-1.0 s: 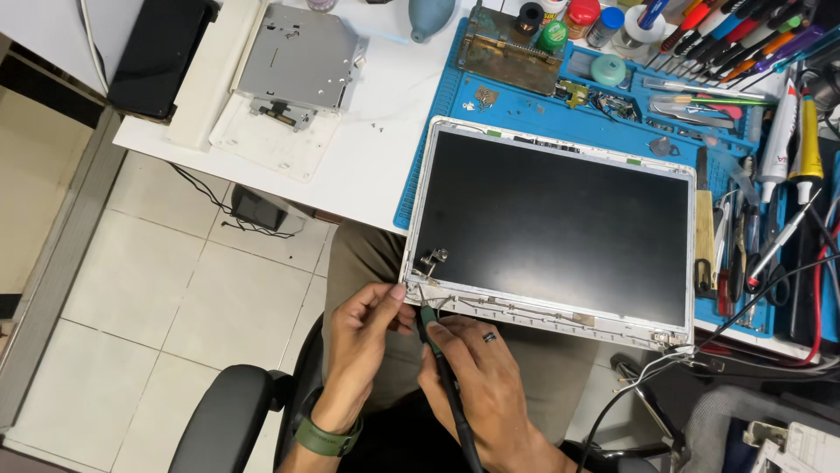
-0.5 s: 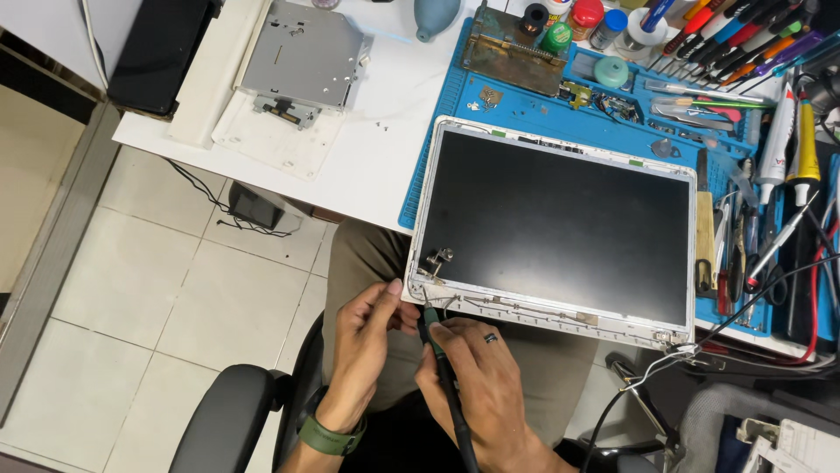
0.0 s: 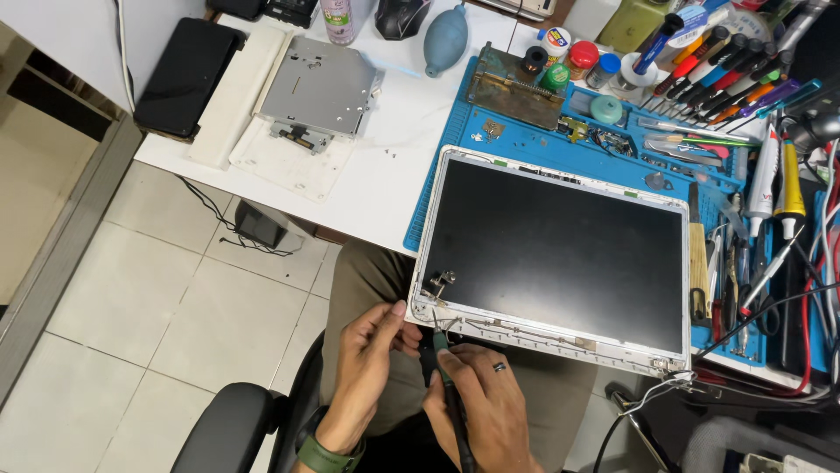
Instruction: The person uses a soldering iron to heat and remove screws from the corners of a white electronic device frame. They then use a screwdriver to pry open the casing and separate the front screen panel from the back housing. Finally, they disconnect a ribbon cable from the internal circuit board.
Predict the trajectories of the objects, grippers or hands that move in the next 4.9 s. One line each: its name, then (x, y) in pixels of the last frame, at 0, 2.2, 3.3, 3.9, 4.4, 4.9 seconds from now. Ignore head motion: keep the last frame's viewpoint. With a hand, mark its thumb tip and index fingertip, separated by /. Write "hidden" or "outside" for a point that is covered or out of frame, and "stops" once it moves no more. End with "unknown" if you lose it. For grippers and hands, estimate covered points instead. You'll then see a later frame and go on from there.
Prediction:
white-framed laptop screen assembly: (554, 260) (503, 296) (479, 194) (483, 195) (472, 244) (479, 236)
green and black soldering iron: (446, 371) outside (693, 295) (695, 379) (698, 388) (692, 383)
left hand: (402, 306)/(415, 333) (382, 347)/(395, 301) (503, 299)/(491, 261) (503, 296)/(479, 253) (488, 358)/(459, 308) (500, 332)/(470, 285)
right hand: (436, 373)/(437, 356) outside (671, 295)/(671, 278) (679, 378)/(706, 360) (680, 385)/(699, 365) (678, 378)/(695, 358)

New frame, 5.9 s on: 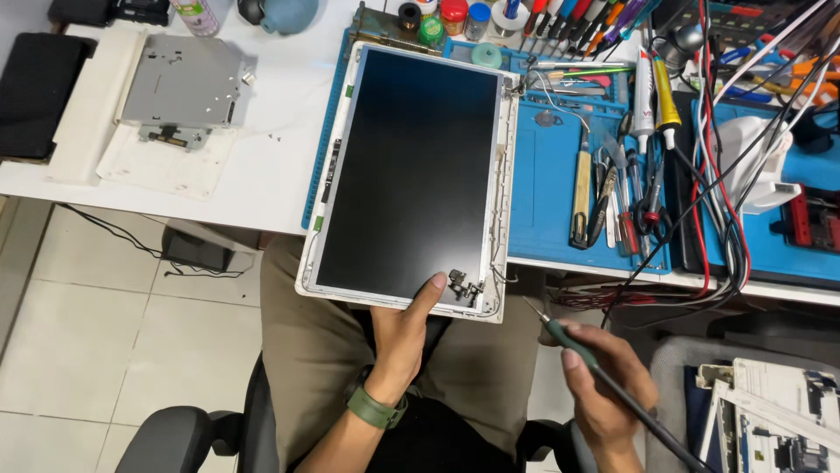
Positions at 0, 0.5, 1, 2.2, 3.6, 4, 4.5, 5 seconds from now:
white-framed laptop screen assembly: (411, 180) (414, 182) (414, 185) (410, 216) (415, 202) (416, 184) stops
green and black soldering iron: (579, 351) (546, 368) (535, 364) (539, 361) (548, 356) stops
left hand: (439, 277)/(414, 245) (461, 318)/(457, 338) (480, 323)/(485, 321) (468, 310)/(467, 321) (479, 306)/(476, 308) stops
right hand: (571, 349)/(577, 329) (521, 356)/(530, 354) (512, 353)/(519, 350) (510, 346)/(512, 339) (518, 347)/(519, 336) (518, 348)/(518, 336) (513, 346)/(513, 334) (518, 340)/(520, 331)

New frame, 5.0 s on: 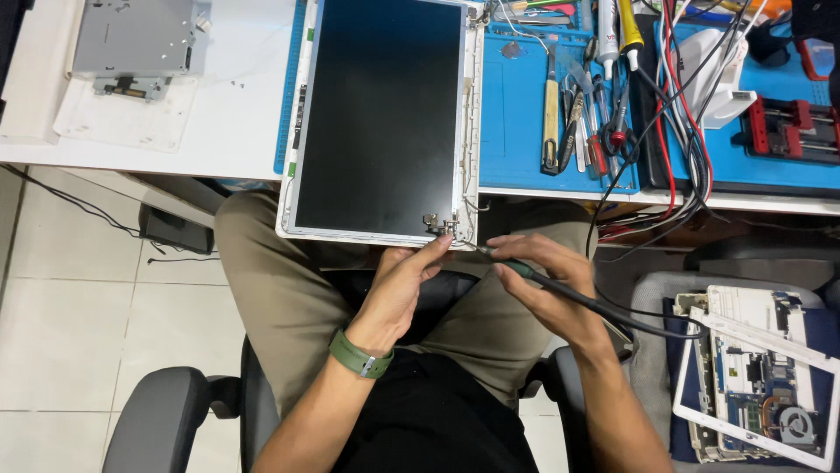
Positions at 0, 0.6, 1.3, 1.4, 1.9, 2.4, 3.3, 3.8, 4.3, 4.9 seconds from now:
white-framed laptop screen assembly: (382, 116) (382, 120) (380, 122) (382, 124) (333, 160) (340, 187) (369, 172) (378, 177) (375, 167) (376, 151)
green and black soldering iron: (524, 271) (490, 287) (560, 258) (567, 255) (666, 233) (685, 240) hidden hidden hidden hidden
left hand: (455, 235)/(453, 240) (447, 242)/(454, 253) (364, 232)/(360, 210) (370, 234)/(364, 214) (268, 283)/(271, 285) (178, 143)/(187, 141) (242, 115)/(254, 138) (259, 124)/(227, 158) (263, 113)/(220, 149) (254, 194)/(252, 221)
right hand: (493, 260)/(494, 250) (475, 277)/(483, 265) (553, 250)/(566, 239) (560, 245)/(572, 234) (664, 215)/(685, 205) (681, 222)/(703, 214) outside unknown

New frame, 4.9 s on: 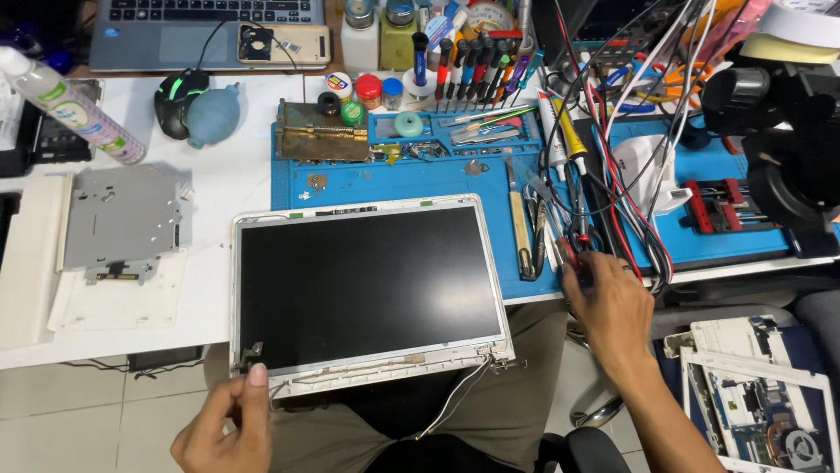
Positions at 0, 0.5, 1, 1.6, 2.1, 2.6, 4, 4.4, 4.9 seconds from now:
silver screwdriver with red cap: (579, 217) (579, 217) (598, 220) (626, 225) (526, 192) (503, 175) (488, 179) stops
left hand: (260, 369)/(260, 394) (288, 402)/(297, 422) (305, 399)/(307, 424) (381, 339)/(372, 358) (461, 275)/(448, 236) (475, 273)/(456, 229) (465, 200)/(473, 173) (467, 200)/(468, 163) (450, 200)/(476, 175)
right hand: (567, 270)/(583, 260) (595, 215)/(601, 216) (580, 229)/(595, 210) (624, 231)/(628, 207) (521, 205)/(519, 174) (501, 171)/(506, 133) (493, 173)/(486, 162) (488, 167)/(480, 160) (494, 176)/(486, 156)

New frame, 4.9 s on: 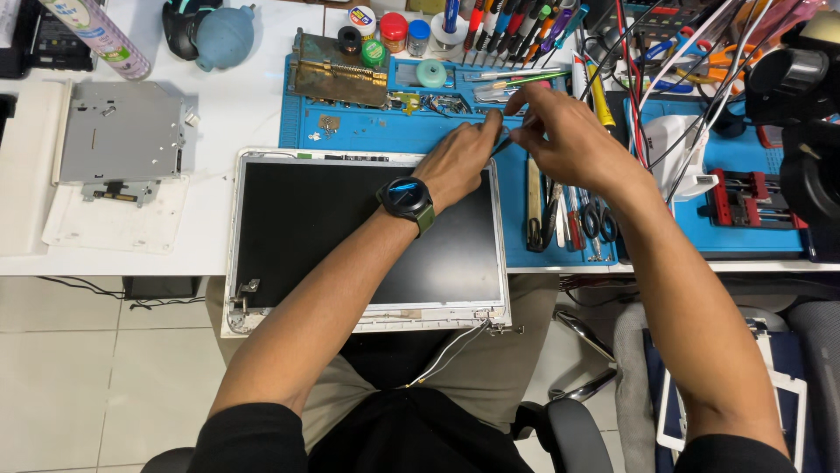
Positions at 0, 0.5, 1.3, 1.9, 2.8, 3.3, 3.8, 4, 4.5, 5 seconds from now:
silver screwdriver with red cap: (505, 142) (550, 246) (540, 295) (573, 303) (549, 315) (547, 312) (553, 283) (533, 285) (518, 279) (520, 278)
left hand: (465, 157)/(495, 133) (463, 160)/(501, 131) (459, 220)/(471, 240) (460, 252)/(487, 247) (438, 256)/(502, 235) (448, 258)/(496, 238) (419, 197)/(463, 159) (413, 192)/(454, 154) (424, 164)/(462, 126) (428, 166)/(466, 127)
right hand: (516, 134)/(510, 112) (562, 251)/(552, 248) (553, 295)/(552, 296) (587, 300)/(588, 292) (566, 317)/(561, 313) (565, 314)/(562, 308) (562, 308)/(557, 292) (536, 313)/(536, 298) (516, 304)/(522, 292) (518, 304)/(524, 288)

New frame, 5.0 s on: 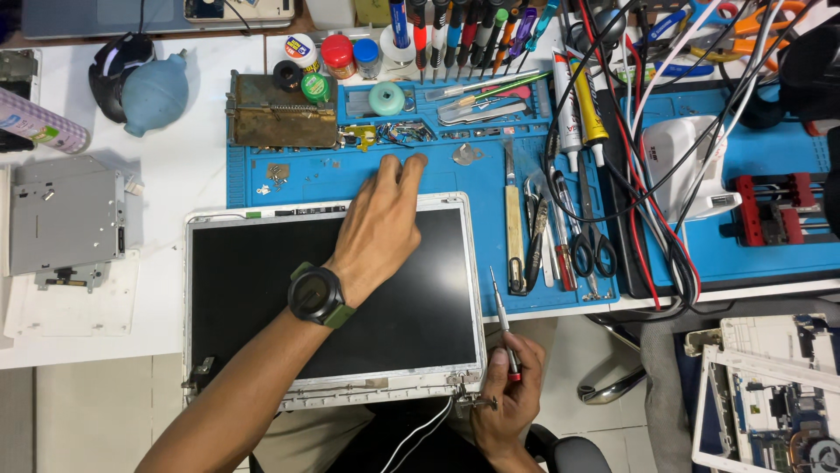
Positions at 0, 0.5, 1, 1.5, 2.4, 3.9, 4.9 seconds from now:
silver screwdriver with red cap: (504, 325) (507, 322) (548, 342) (528, 389) (513, 391) (494, 382) (500, 395)
left hand: (387, 210)/(423, 164) (393, 196)/(406, 182) (403, 349)/(414, 337) (415, 367)/(429, 359) (424, 371)/(440, 360) (309, 335)/(342, 296) outside
right hand: (503, 355)/(509, 336) (505, 354)/(510, 330) (552, 363)/(565, 356) (545, 387)/(573, 358) (521, 386)/(547, 355) (511, 391)/(499, 354) (495, 392)/(491, 364)

